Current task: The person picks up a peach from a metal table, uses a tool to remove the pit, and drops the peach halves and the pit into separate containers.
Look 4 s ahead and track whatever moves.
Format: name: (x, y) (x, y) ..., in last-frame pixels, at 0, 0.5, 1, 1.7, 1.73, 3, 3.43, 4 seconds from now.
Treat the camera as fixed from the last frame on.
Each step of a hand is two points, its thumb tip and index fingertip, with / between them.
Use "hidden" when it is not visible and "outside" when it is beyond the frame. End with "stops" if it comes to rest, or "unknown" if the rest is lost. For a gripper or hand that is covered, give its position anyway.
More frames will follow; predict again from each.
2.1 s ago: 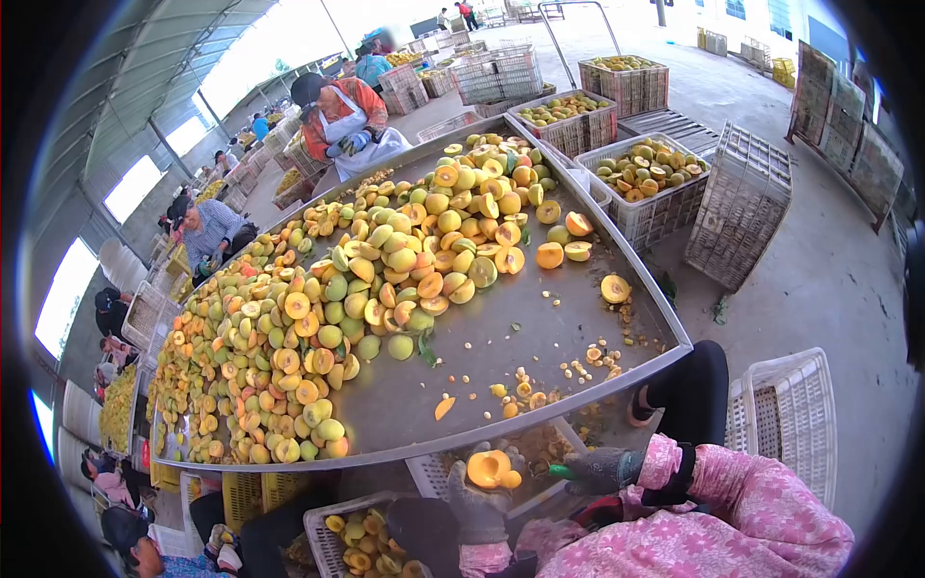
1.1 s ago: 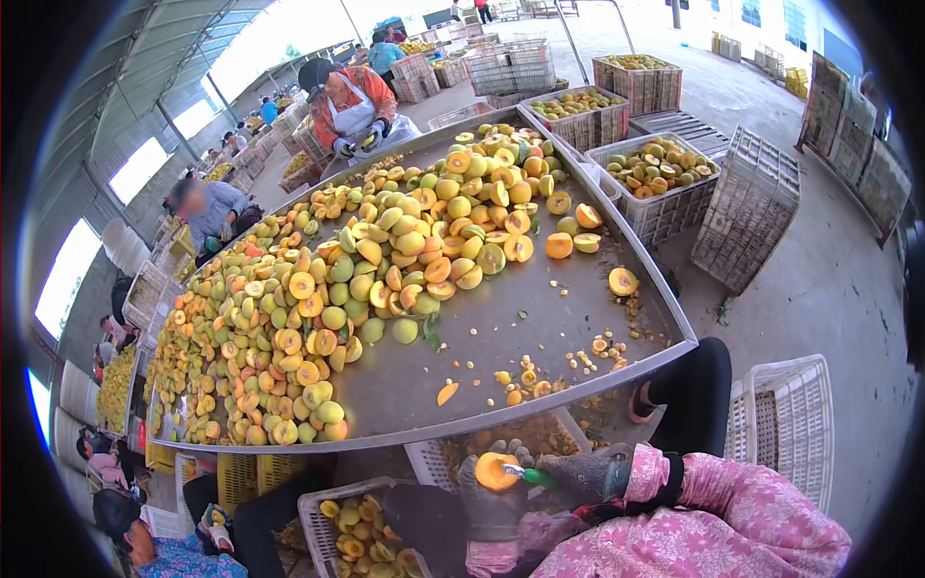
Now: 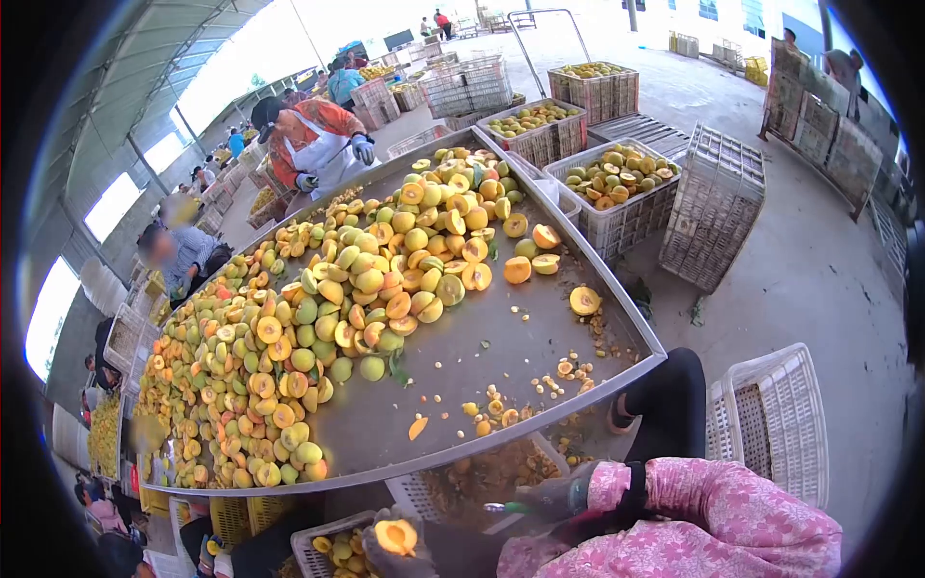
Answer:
green-handled pitting tool: (512, 507) (553, 469) (557, 456) (563, 435) (565, 434) (529, 477) (534, 488) (529, 488)
yellow peach half: (585, 301) (585, 301) (593, 299) (481, 426) (481, 430) (511, 469) (520, 480) (510, 472)
left hand: (373, 526)/(385, 507) (444, 379)/(448, 375) (602, 296)/(593, 285) (451, 413)/(481, 396) (450, 417)/(479, 399) (519, 449)/(514, 440) (523, 469)/(517, 455) (500, 460)/(501, 450)
right hand: (527, 518)/(525, 506) (572, 471)/(555, 462) (560, 462)/(549, 456) (572, 447)/(559, 438) (575, 448)/(561, 438) (543, 489)/(538, 478) (548, 494)/(545, 488) (532, 509)/(530, 509)

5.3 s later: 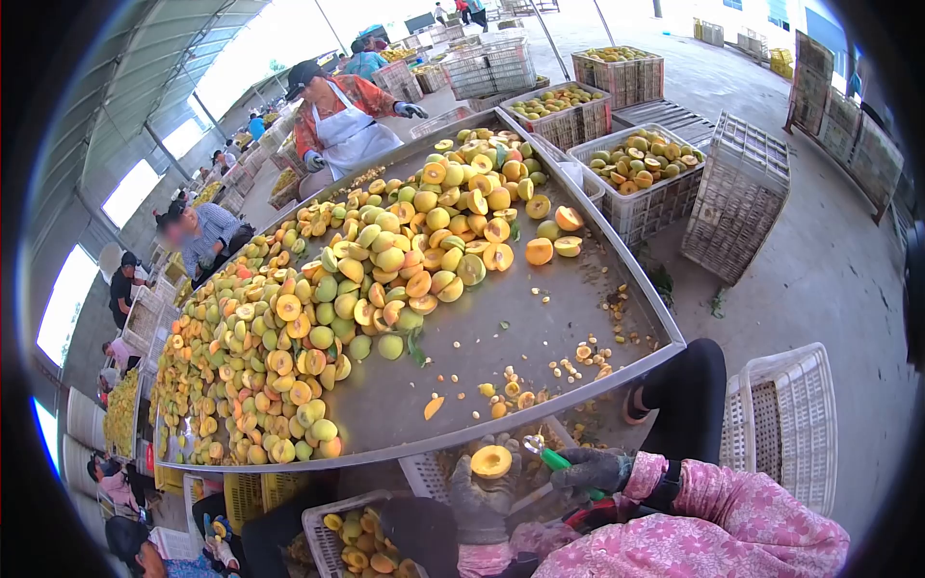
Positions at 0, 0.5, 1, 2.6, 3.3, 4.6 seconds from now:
green-handled pitting tool: (551, 458) (529, 487) (517, 486) (522, 483) (443, 267) (526, 277)
yellow peach half: (491, 461) (484, 480) (486, 482) hidden hidden hidden
bunch of peach halves: (408, 298) (408, 298) (408, 298) (408, 298) (405, 288) (465, 351)
left hand: (462, 456)/(489, 438) (453, 466)/(481, 447) (459, 468)/(482, 449) (344, 518)/(338, 514) (365, 275)/(356, 268) (436, 338)/(438, 321)
right hand: (552, 475)/(545, 476) (535, 506)/(530, 494) (516, 477)/(505, 488) (537, 493)/(531, 478) (456, 282)/(448, 267) (521, 297)/(523, 287)

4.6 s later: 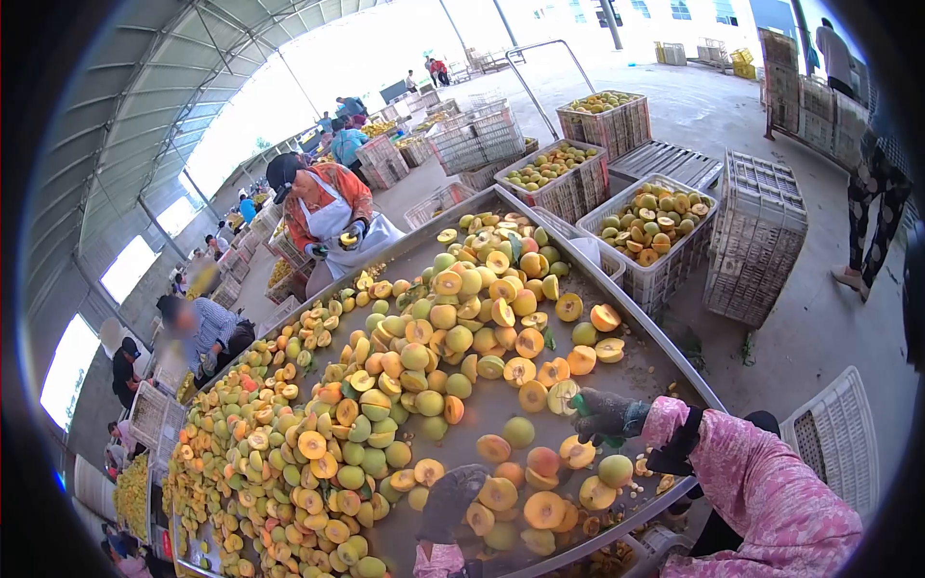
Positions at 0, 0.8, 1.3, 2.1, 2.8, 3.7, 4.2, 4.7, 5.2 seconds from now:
green-handled pitting tool: (577, 403) (685, 458) (635, 510) (630, 568) outside hidden hidden hidden (587, 575)
yellow-orange peach half: (577, 452) (578, 462) (599, 536) outside outside hidden hidden hidden outside
left hand: (489, 486)/(487, 463) (591, 461)/(577, 446) (611, 541)/(597, 513) outside/(563, 553) outside/(556, 564) unknown
right hand: (576, 428)/(573, 412) (681, 465)/(667, 457) (630, 527)/(613, 514) (643, 573)/(623, 575) outside/(588, 568) unknown

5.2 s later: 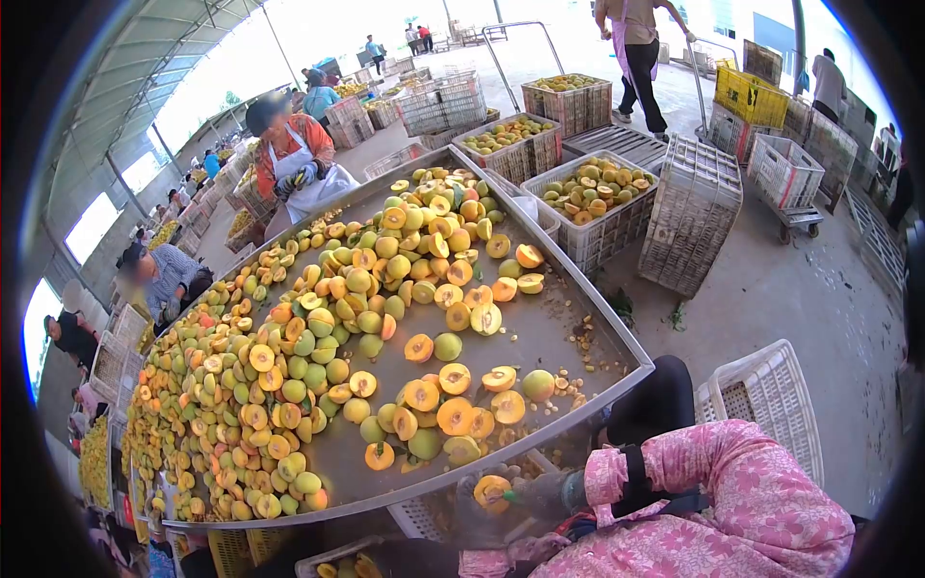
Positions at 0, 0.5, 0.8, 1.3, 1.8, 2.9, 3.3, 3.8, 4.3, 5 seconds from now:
green-handled pitting tool: (509, 496) (510, 501) (514, 504) (511, 506) (519, 508) (493, 513) (502, 512) (508, 506) (507, 510) (504, 516)
yellow-orange peach half: (493, 493) (493, 496) (496, 495) (493, 499) (499, 501) (474, 498) (486, 501) (487, 501) (446, 510) (477, 517)
left hand: (488, 478)/(499, 470) (488, 481)/(495, 471) (486, 481)/(501, 473) (471, 487)/(490, 473) (483, 483)/(503, 475) (443, 494)/(450, 470) (461, 489)/(477, 476) (461, 485)/(477, 476) (415, 508)/(434, 485) (442, 506)/(465, 486)
right hand: (530, 519)/(505, 489) (515, 511)/(512, 498) (512, 512)/(514, 504) (515, 518)/(504, 500) (513, 510)/(508, 515) (495, 531)/(494, 535) (511, 530)/(497, 526) (519, 519)/(518, 506) (548, 505)/(541, 500) (512, 533)/(508, 520)

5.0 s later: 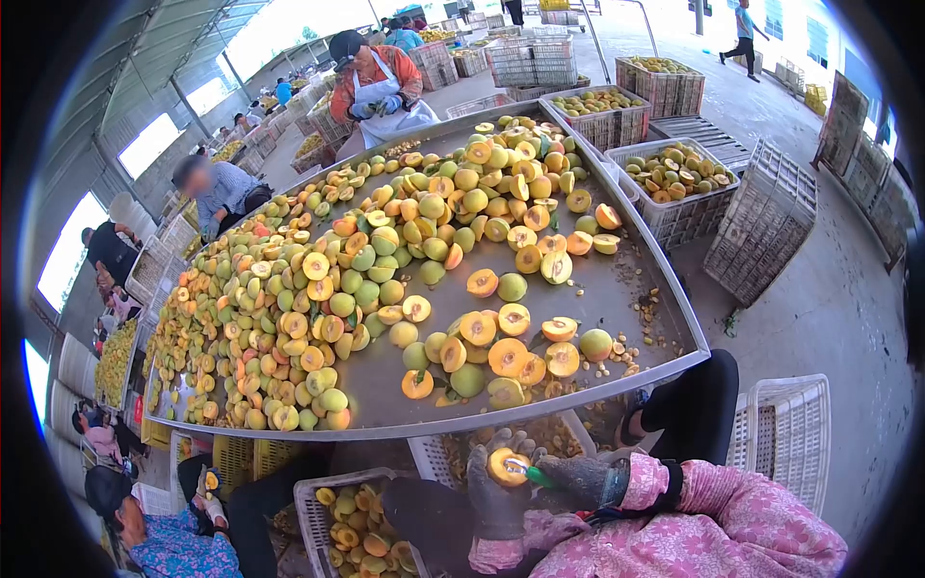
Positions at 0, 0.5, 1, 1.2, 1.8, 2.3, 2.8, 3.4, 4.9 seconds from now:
green-handled pitting tool: (532, 473) (527, 482) (540, 470) (558, 457) (600, 445) (593, 387) (584, 415) (563, 445) (563, 473)
yellow-orange peach half: (507, 467) (510, 469) (384, 503) hidden hidden hidden hidden hidden hidden
large orange peach half: (507, 357) (507, 357) (507, 357) (507, 357) (520, 350) (569, 417) (539, 423) (543, 439) (550, 463)
left hand: (475, 447)/(504, 430) (479, 449)/(503, 439) (372, 493)/(371, 481) (349, 487)/(351, 484) (527, 350)/(509, 340) (565, 414)/(554, 389) (558, 425)/(514, 407) (515, 425)/(538, 402) (557, 452)/(549, 436)
right hand: (536, 492)/(535, 478) (532, 494)/(522, 485) (550, 487)/(544, 475) (568, 473)/(568, 466) (601, 456)/(600, 443) (586, 414)/(582, 385) (580, 438)/(564, 410) (578, 462)/(572, 435) (559, 486)/(557, 487)

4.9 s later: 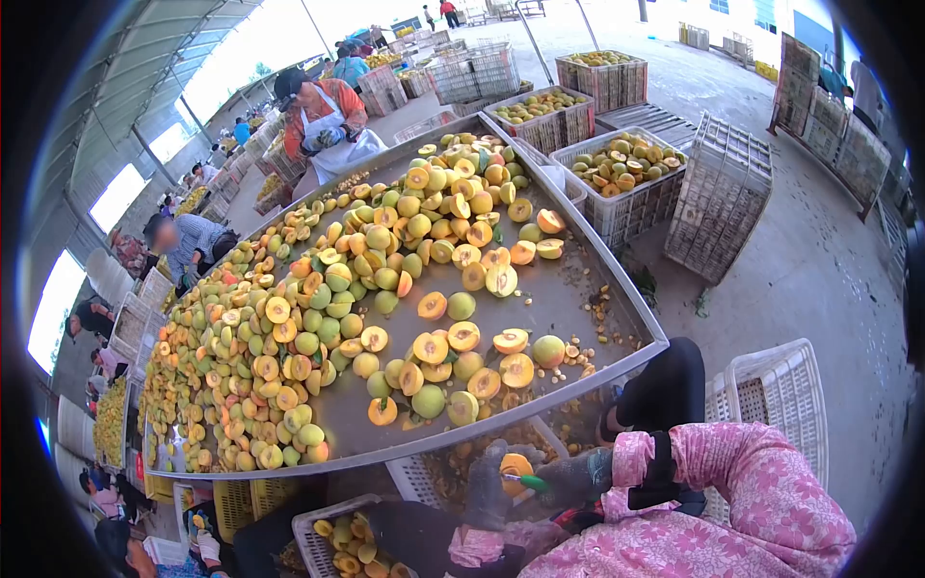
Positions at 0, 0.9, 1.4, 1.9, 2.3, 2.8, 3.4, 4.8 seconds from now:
green-handled pitting tool: (529, 481) (520, 485) (502, 453) (501, 469) (502, 484) (501, 495) (523, 474) (540, 454)
large orange peach half: (515, 473) (501, 466) (498, 473) (466, 489) (478, 488) (483, 488) (352, 543) hidden
orange peach half: (484, 383) (484, 383) (484, 383) (484, 383) (484, 383) (484, 383) (484, 383) (467, 450)
left hand: (519, 462)/(512, 447) (467, 457)/(494, 443) (505, 462)/(502, 448) (436, 476)/(466, 458) (447, 473)/(475, 456) (453, 474)/(481, 458) (334, 532)/(341, 520) (426, 442)/(450, 415)
right hand: (525, 494)/(526, 495) (521, 498)/(517, 501) (503, 474)/(507, 452) (513, 483)/(509, 464) (501, 475)/(499, 484) (506, 487)/(499, 494) (533, 488)/(527, 477) (549, 468)/(537, 454)

